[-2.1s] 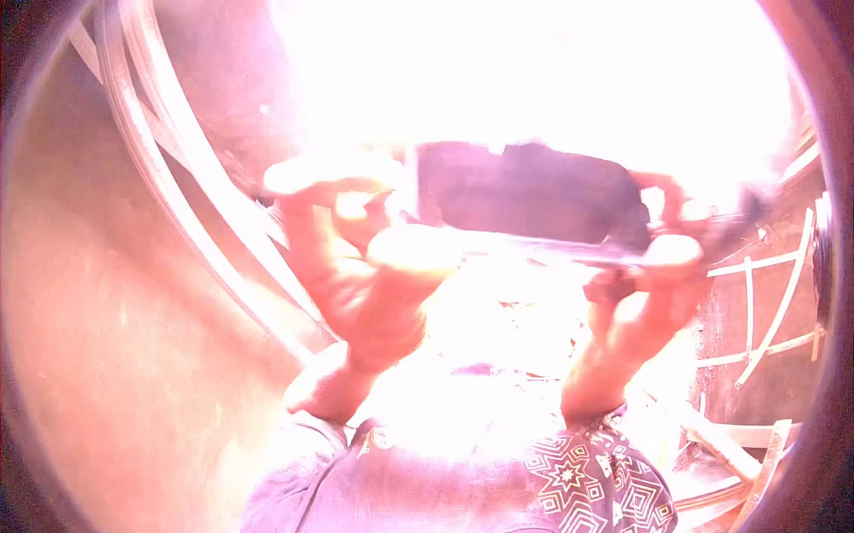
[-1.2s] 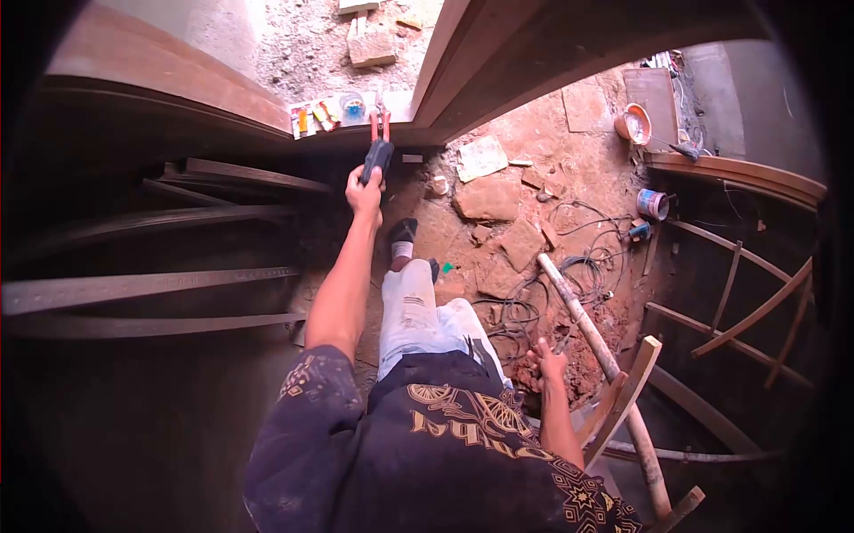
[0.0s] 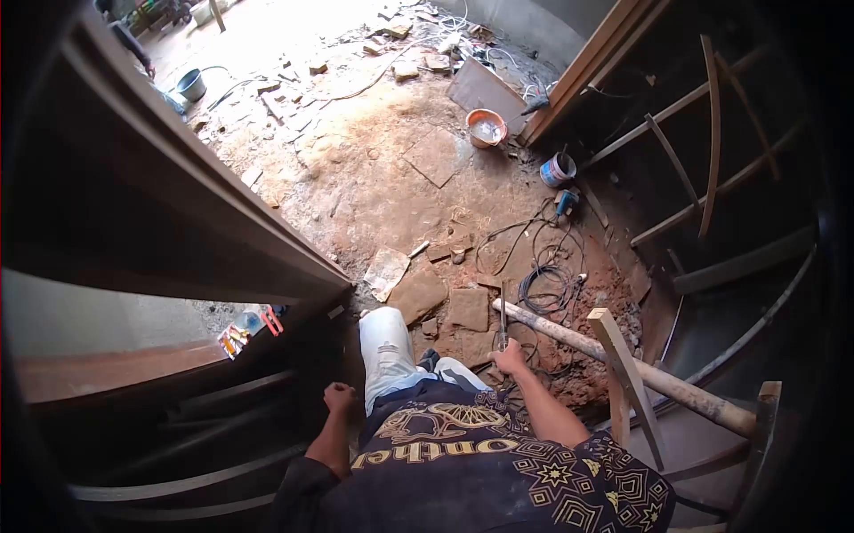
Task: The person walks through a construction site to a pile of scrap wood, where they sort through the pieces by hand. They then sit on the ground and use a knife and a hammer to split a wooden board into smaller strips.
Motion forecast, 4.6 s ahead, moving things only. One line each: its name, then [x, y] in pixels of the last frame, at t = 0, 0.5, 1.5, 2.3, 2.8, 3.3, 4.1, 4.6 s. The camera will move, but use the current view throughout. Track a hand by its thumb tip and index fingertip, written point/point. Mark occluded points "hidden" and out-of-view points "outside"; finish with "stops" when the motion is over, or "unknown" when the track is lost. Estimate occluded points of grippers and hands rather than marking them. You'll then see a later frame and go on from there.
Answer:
long knife with dark handle: [503, 326] [487, 250] [396, 35] outside outside outside outside hidden
left hand: [348, 384]/[346, 387] [367, 289]/[369, 293] [317, 108]/[317, 113] [212, 60]/[201, 70] [276, 35]/[274, 42] [228, 24]/[225, 28] [273, 0]/[274, 2] outside
right hand: [488, 351]/[499, 346] [477, 268]/[485, 270] [396, 42]/[397, 41] [358, 14]/[361, 15] outside outside outside [332, 3]/[331, 1]

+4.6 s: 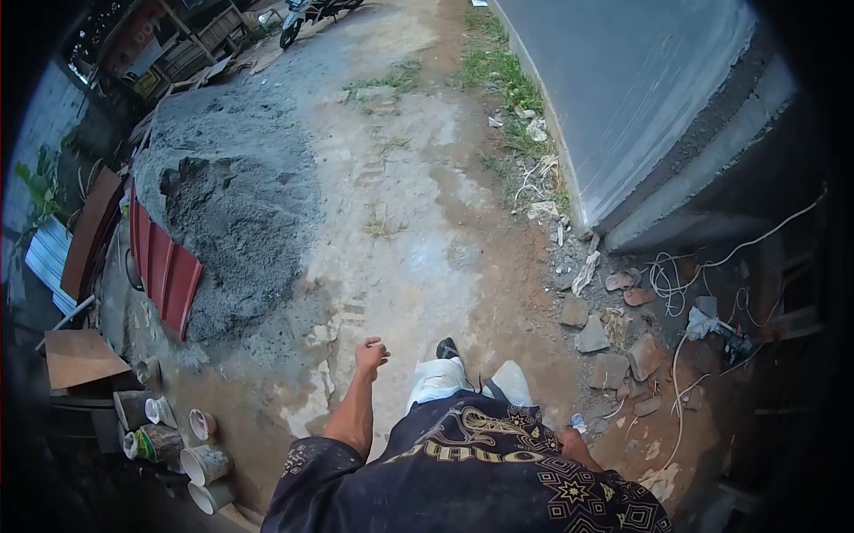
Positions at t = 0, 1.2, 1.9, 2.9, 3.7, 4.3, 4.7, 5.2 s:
long knife with dark handle: hidden [407, 79] hidden hidden [265, 32] [239, 41] [232, 46] [228, 44]
left hand: [383, 348]/[381, 339] [328, 155]/[328, 159] [287, 111]/[289, 114] [248, 65]/[248, 68] [226, 62]/[227, 63] [229, 66]/[231, 67] [215, 61]/[216, 64] [171, 91]/[170, 97]
right hand: [551, 432]/[552, 434] [405, 91]/[408, 87] [345, 58]/[345, 57] [305, 35]/[307, 37] [265, 33]/[266, 31] [240, 41]/[241, 39] [233, 45]/[235, 43] [230, 43]/[232, 41]

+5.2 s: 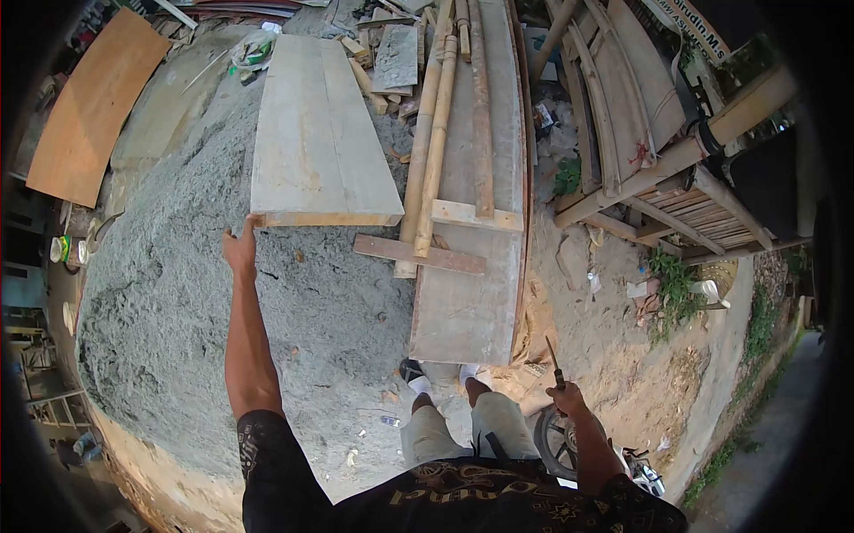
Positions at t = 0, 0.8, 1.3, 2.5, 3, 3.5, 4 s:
long knife with dark handle: [556, 368] [553, 397] [556, 365] [491, 370] [326, 456] [250, 482] [209, 513]
wood-framed plywood panel: [318, 133] [340, 128] [381, 63] [424, 72] stops
left hand: [252, 216]/[233, 225] [311, 188]/[295, 194] [463, 111]/[419, 85] [396, 473]/[393, 470] outside outside outside
right hand: [547, 386]/[553, 393] [547, 413]/[551, 420] [552, 383]/[558, 391] [493, 382]/[506, 385] [350, 466]/[349, 462] [264, 487]/[259, 486] [215, 516]/[213, 512]

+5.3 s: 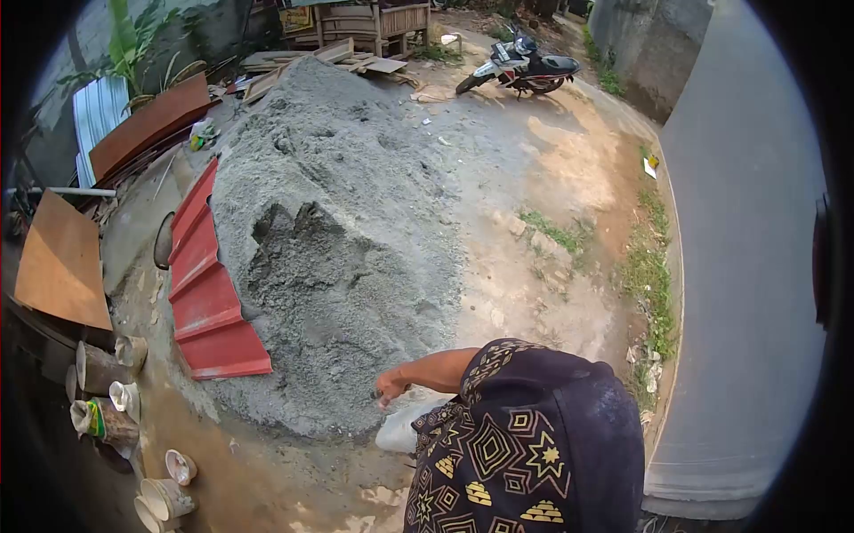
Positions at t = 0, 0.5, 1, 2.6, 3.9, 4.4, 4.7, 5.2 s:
long knife with dark handle: hidden [288, 440] [205, 445] hidden [186, 135] [216, 106] [226, 98] [234, 89]

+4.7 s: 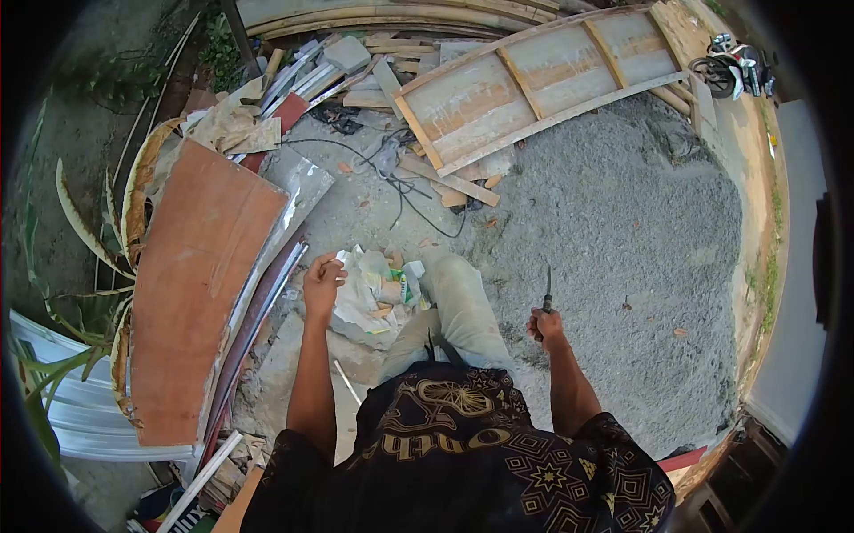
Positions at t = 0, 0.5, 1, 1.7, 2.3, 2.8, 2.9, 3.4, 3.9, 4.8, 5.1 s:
long knife with dark handle: [547, 294] [497, 216] [477, 221] [419, 233] [421, 206] [395, 163] [396, 165] [412, 226] [395, 215] [399, 187] [398, 194]
wood-framed plywood panel: [547, 77] [547, 77] [547, 77] [516, 99] [488, 12] outside outside stops
short pale wooden slat: hidden hidden [392, 41] [392, 41] [392, 41] [392, 41] [392, 41] [392, 41] [395, 40] [375, 59] [383, 53]
left hand: [337, 262]/[338, 255] [334, 181]/[334, 176] [409, 136]/[416, 129] [417, 137]/[421, 137] [376, 5]/[384, 9] outside outside [371, 63]/[371, 57] [376, 48]/[379, 40] [360, 69]/[361, 74] [367, 62]/[365, 61]
right hand: [533, 306]/[533, 311] [483, 229]/[484, 233] [459, 230]/[460, 235] [399, 238]/[400, 244] [403, 207]/[400, 214] [380, 161]/[391, 168] [382, 165]/[389, 172] [393, 228]/[393, 232] [376, 214]/[378, 220] [383, 185]/[383, 190] [382, 191]/[382, 197]

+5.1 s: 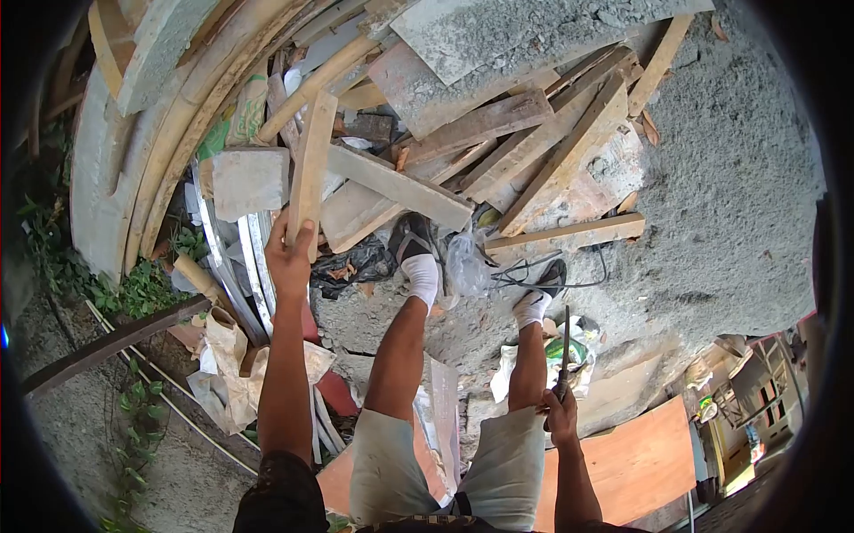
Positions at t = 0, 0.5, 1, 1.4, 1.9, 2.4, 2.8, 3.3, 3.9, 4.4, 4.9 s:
long knife with dark handle: [563, 369] [572, 366] [580, 369] [590, 367] [590, 363] [571, 364] [578, 361] [598, 365] [588, 356] [591, 360] [601, 360]
short pale wooden slat: [312, 171] [364, 35] hidden hidden hidden hidden hidden hidden hidden hidden hidden
thick brown wood block: [478, 128] [478, 128] [469, 113] [398, 171] [332, 243] [325, 69] [325, 69] hidden hidden hidden hidden
wooden plank with yellowish end: [570, 153] [570, 153] [570, 153] [570, 153] [570, 153] [570, 153] [570, 153] [541, 145] [491, 65] stops
long weathered wooden plank: [547, 128] [547, 128] [547, 128] [547, 128] [547, 128] [547, 128] [547, 128] [547, 128] [547, 128] [546, 113] [583, 127]
left hand: [308, 217]/[298, 204] [474, 141]/[472, 112] [513, 121]/[519, 91] [377, 190]/[371, 131] [292, 271]/[261, 229] [259, 180]/[234, 175] [554, 190]/[538, 160] [545, 166]/[528, 142] [522, 169]/[506, 141] [505, 194]/[488, 164] [521, 232]/[507, 204]
right hand: [547, 387]/[550, 390] [556, 383]/[557, 387] [566, 384]/[564, 389] [578, 383]/[575, 387] [577, 380]/[576, 384] [560, 378]/[560, 381] [565, 379]/[564, 382] [586, 379]/[583, 383] [578, 371]/[574, 375] [581, 376]/[577, 380] [590, 375]/[585, 378]

